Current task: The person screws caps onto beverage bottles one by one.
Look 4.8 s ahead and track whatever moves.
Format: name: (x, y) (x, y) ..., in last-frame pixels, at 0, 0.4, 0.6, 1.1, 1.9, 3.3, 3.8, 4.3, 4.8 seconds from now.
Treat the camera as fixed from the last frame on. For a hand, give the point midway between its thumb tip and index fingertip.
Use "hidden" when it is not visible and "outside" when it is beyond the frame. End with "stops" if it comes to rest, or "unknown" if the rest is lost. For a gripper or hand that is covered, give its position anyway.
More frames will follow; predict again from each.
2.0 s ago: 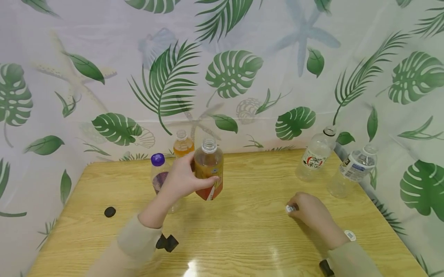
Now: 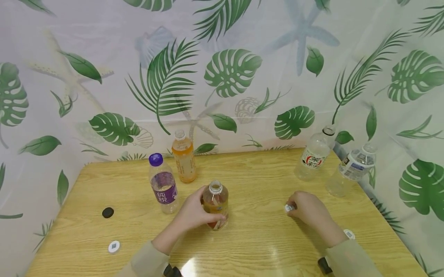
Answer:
white cap with teal logo: (288, 208) (288, 208) (288, 206) (280, 187) (269, 172) (229, 170) (218, 179) (214, 184) (213, 184)
right hand: (289, 205) (289, 205) (291, 204) (282, 185) (272, 170) (237, 169) (225, 177) (222, 183) (220, 183)

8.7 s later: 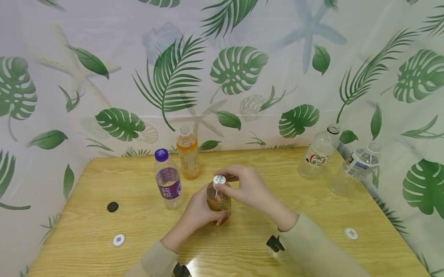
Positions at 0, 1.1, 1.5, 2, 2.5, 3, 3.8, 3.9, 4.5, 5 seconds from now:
brown tea bottle with yellow label: (219, 202) (220, 201) (220, 201) (220, 201) (219, 200) (213, 192) (204, 187) (203, 187) (200, 183) (198, 184)
white cap with teal logo: (219, 180) (220, 181) (220, 182) (220, 182) (219, 181) (213, 173) (203, 168) (202, 168) (198, 164) (194, 163)
left hand: (232, 192) (232, 192) (232, 193) (226, 194) (224, 195) (218, 187) (209, 182) (208, 182) (204, 187) (205, 191)
right hand: (222, 178) (228, 186) (229, 192) (229, 192) (227, 191) (222, 183) (214, 177) (213, 177) (210, 175) (208, 174)

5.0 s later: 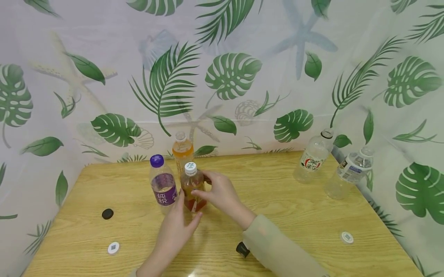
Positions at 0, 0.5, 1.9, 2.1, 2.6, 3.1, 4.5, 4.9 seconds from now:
left hand: (201, 195) (200, 195) (200, 196) (200, 197) (202, 194) (201, 183) (175, 123) (171, 127)
right hand: (204, 179) (203, 179) (205, 176) (208, 176) (226, 172) (248, 169) (293, 175) (303, 182)

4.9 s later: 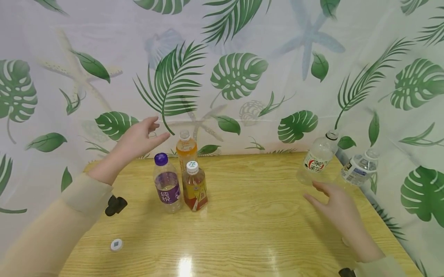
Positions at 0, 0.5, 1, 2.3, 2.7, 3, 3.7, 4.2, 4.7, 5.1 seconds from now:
orange drink bottle: (187, 152) (187, 152) (187, 152) (187, 152) (187, 152) (187, 152) (181, 148) (176, 138) (176, 127) (177, 116)
left hand: (176, 126) (182, 135) (188, 144) (199, 151) (200, 153) (199, 154) (194, 150) (190, 140) (190, 131) (192, 121)
right hand: (307, 183) (319, 195) (329, 212) (337, 229) (340, 231) (341, 234) stops

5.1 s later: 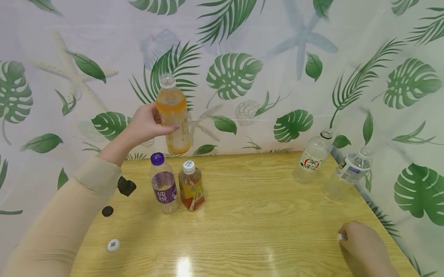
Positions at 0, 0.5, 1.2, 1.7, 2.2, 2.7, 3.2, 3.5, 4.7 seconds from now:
orange drink bottle: (173, 116) (180, 110) (202, 120) (218, 142) (222, 161) (224, 181) (225, 195) (224, 201) (223, 202)
left hand: (188, 121) (194, 118) (213, 127) (228, 146) (232, 163) (236, 178) (235, 191) (234, 195) (233, 198)

